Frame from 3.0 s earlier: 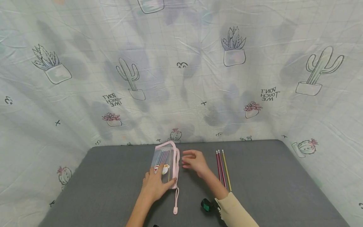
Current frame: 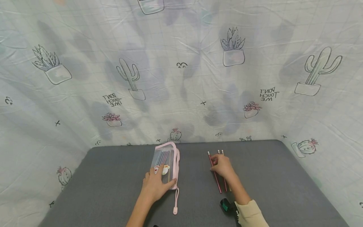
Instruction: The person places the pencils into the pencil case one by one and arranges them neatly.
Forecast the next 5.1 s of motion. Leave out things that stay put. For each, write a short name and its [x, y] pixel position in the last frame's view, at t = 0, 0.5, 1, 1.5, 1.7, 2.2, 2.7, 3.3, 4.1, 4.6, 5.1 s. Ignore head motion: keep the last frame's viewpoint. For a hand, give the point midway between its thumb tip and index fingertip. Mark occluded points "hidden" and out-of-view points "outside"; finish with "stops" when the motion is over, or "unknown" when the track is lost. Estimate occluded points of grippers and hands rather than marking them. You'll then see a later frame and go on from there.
red striped pencil: [214, 172] [213, 173] [211, 172] [209, 170] [207, 170] [202, 170] [194, 169] [184, 168] [178, 164] [175, 165] [171, 166]
right hand: [211, 166] [211, 166] [209, 165] [207, 163] [205, 163] [200, 163] [192, 162] [181, 160] [177, 157] [173, 158] [171, 158]

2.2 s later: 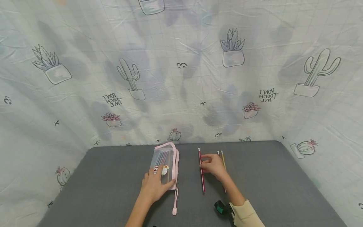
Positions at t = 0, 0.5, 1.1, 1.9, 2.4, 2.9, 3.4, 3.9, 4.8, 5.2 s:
red striped pencil: [201, 171] [194, 170] [183, 169] [178, 164] [174, 165] [170, 166] [168, 165] hidden hidden hidden
right hand: [199, 163] [191, 162] [181, 160] [176, 158] [173, 159] [171, 158] [171, 159] [177, 160] [196, 159] [202, 157]

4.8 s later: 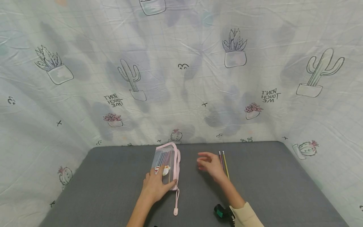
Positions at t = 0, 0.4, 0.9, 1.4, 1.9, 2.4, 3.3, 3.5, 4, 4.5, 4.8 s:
red striped pencil: [223, 172] [223, 172] [223, 172] [223, 173] [221, 173] [217, 173] [215, 173] [215, 173] [213, 171] [210, 171] [207, 170]
right hand: [197, 159] [203, 158] [215, 155] [219, 158] [217, 162] [215, 166] [213, 167] [213, 166] [212, 164] [209, 163] [206, 163]

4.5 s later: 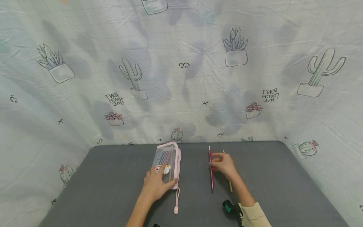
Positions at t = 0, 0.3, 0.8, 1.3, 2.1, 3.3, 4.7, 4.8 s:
red striped pencil: [211, 170] [208, 169] [201, 168] [192, 166] [182, 166] [173, 165] hidden hidden
right hand: [210, 162] [206, 161] [200, 161] [191, 159] [180, 158] [174, 158] [196, 157] [198, 157]

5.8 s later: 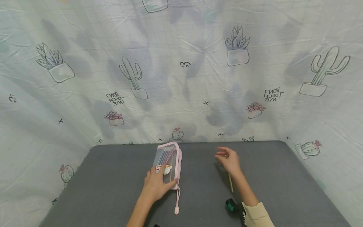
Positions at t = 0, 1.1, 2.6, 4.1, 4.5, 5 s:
yellow pencil: [229, 173] [228, 171] [223, 171] [204, 171] [196, 169] [188, 166]
right hand: [217, 154] [225, 163] [221, 162] [202, 162] [194, 160] [186, 157]

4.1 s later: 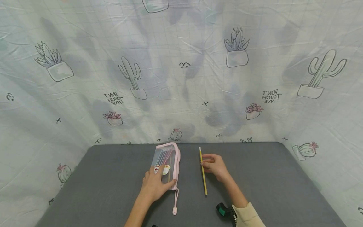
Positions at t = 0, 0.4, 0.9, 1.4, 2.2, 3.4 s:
yellow pencil: [203, 172] [195, 170] [187, 167] [182, 165] [178, 165] hidden
right hand: [200, 162] [193, 160] [185, 158] [180, 156] [177, 156] unknown

